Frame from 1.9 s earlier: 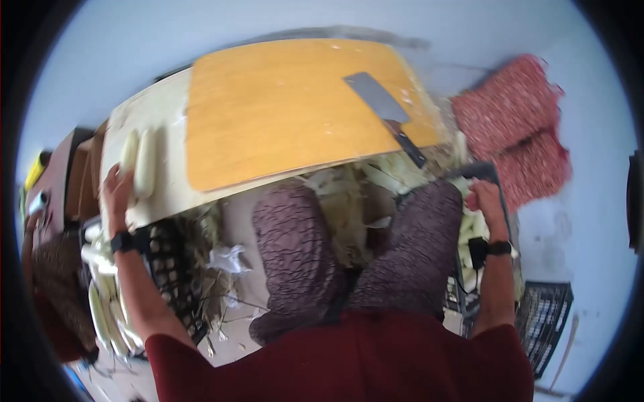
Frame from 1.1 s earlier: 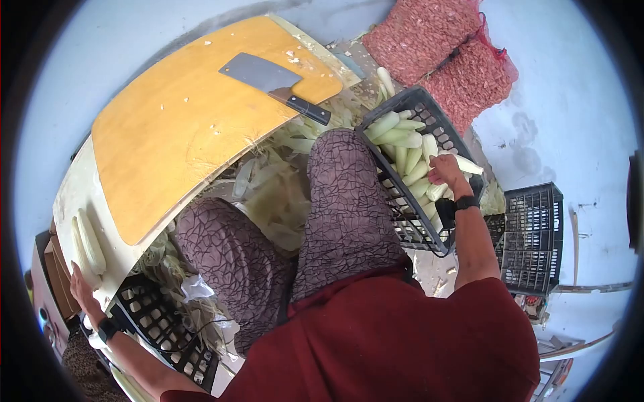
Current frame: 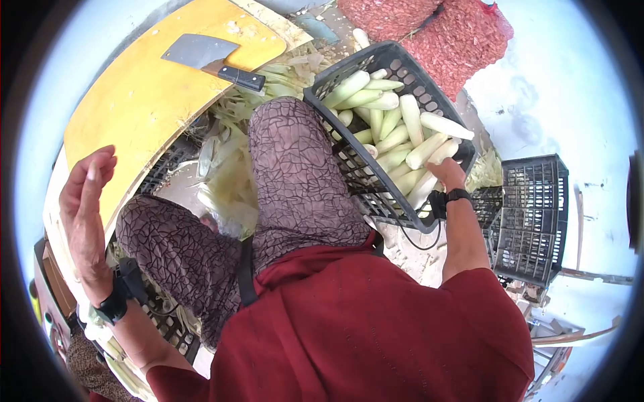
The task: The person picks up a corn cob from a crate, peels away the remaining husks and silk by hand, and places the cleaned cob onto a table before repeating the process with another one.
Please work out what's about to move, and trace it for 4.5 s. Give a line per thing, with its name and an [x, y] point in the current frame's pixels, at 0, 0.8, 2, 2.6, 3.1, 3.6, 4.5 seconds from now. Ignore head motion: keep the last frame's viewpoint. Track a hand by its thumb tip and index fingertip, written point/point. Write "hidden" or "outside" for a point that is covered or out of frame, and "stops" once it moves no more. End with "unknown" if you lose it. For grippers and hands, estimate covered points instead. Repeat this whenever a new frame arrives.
pale corn cob in husk: [424, 187] [419, 100] [181, 120] [186, 124] [162, 122] [169, 104] [165, 122]
left hand: [94, 165]/[107, 154] [191, 130]/[202, 127] [201, 139]/[208, 123] [216, 145]/[211, 124] [192, 137]/[189, 113] [204, 143]/[190, 107] [165, 129]/[157, 104]
right hand: [425, 166]/[440, 168] [451, 79]/[447, 80] [180, 86]/[177, 88] [179, 122]/[175, 113] [175, 140]/[175, 125] [175, 145]/[170, 125] [179, 158]/[175, 124]

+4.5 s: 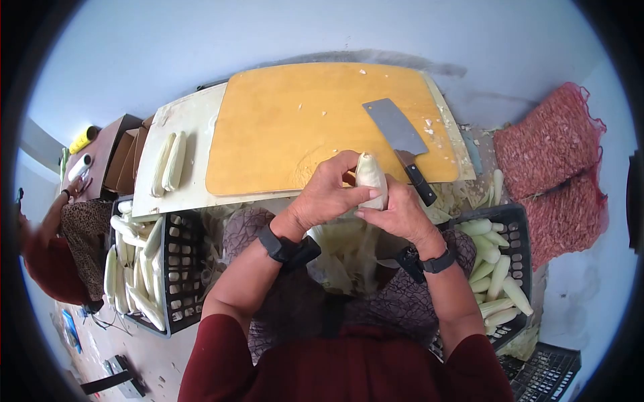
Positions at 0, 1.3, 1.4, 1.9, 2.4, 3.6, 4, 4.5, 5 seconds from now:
left hand: [374, 192]/[373, 162] [360, 170]/[357, 154] [359, 170]/[356, 156] [359, 169]/[354, 166] [363, 172]/[358, 170] [354, 160]/[358, 152] [362, 168]/[356, 149] [356, 162]/[353, 156] [349, 159]/[347, 159]

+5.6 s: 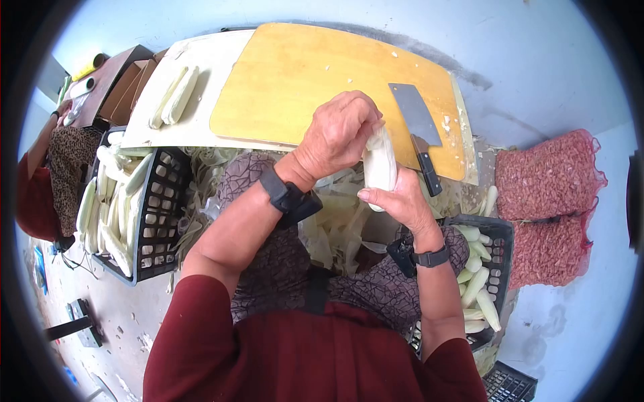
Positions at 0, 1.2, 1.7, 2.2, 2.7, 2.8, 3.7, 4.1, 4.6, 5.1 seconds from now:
pale corn cob in husk: [379, 166] [379, 165] [381, 164] [381, 166] [378, 169] [384, 165] [397, 157] [393, 158] stops
left hand: [371, 120]/[368, 119] [367, 106]/[361, 107] [367, 101]/[357, 100] [356, 88]/[349, 94] [324, 64]/[324, 72] [321, 62]/[322, 69] [374, 124]/[378, 118] [378, 127]/[377, 121] [375, 120]/[367, 118] [369, 109]/[360, 110]
right hand: [361, 194]/[368, 173] [363, 194]/[370, 175] [368, 195]/[372, 177] [370, 199]/[375, 178] [370, 201]/[375, 179] [372, 198]/[377, 175] [378, 187]/[391, 166] [375, 189]/[390, 168] stops

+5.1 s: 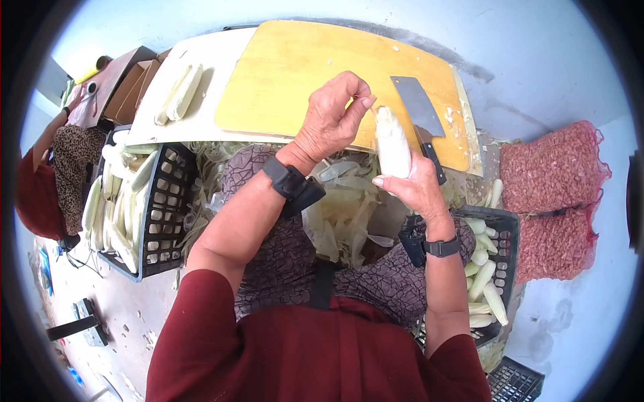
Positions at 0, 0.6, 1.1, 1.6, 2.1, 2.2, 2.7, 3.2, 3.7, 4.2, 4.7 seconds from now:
left hand: [370, 98]/[362, 99] [314, 53]/[320, 63] [366, 101]/[373, 89] [375, 118]/[383, 107] [383, 123]/[384, 112] [383, 125]/[384, 112] [382, 121]/[378, 114] [374, 106]/[366, 107] [371, 99]/[364, 102] [369, 95]/[361, 99] [313, 55]/[318, 68]
right hand: [377, 181]/[391, 162] [380, 183]/[390, 160] [382, 179]/[395, 161] [379, 180]/[396, 164] [379, 180]/[396, 166] [378, 180]/[395, 165] [377, 181]/[393, 165] [376, 183]/[389, 169] [377, 183]/[390, 171] [377, 184]/[390, 171] [380, 190]/[390, 176]

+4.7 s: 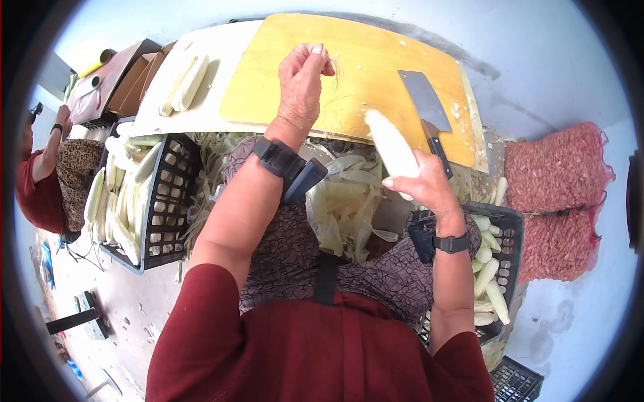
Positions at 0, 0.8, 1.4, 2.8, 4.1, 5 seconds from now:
pale corn cob in husk: [393, 151] [400, 147] [405, 145] [401, 146] [404, 146] [413, 131]
left hand: [322, 46]/[327, 59] [385, 114]/[390, 102] [385, 108]/[389, 101] [382, 92]/[375, 96] [325, 51]/[330, 67] [410, 134]/[409, 116]

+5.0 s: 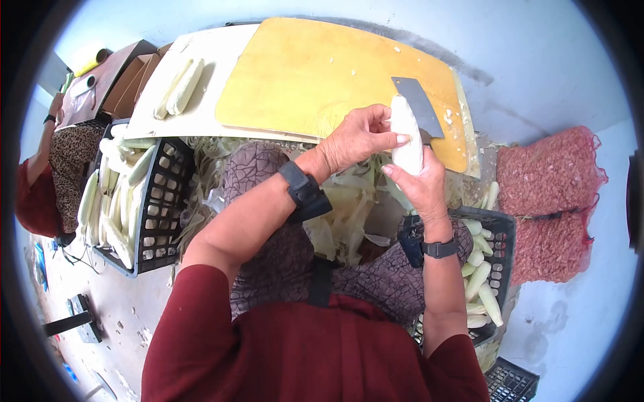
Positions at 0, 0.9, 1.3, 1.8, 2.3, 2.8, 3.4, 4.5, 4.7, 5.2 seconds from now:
pale corn cob in husk: [406, 138] [401, 152] [412, 160] [446, 167] [437, 144] [432, 143] [449, 136] [444, 145] [446, 145] [451, 147]
left hand: [403, 141]/[402, 123] [406, 156]/[413, 130] [414, 152]/[429, 127] [450, 155]/[468, 128] [442, 124]/[443, 88] [449, 141]/[426, 102] [461, 137]/[456, 80] [437, 120]/[447, 110] [436, 128]/[453, 119] [442, 134]/[458, 130]
right hand: [386, 167]/[403, 150] [377, 178]/[404, 150] [392, 212]/[409, 153] [422, 229]/[401, 183] [409, 172]/[428, 150] [400, 168]/[430, 152] [416, 173]/[435, 143] [413, 174]/[444, 155] stops

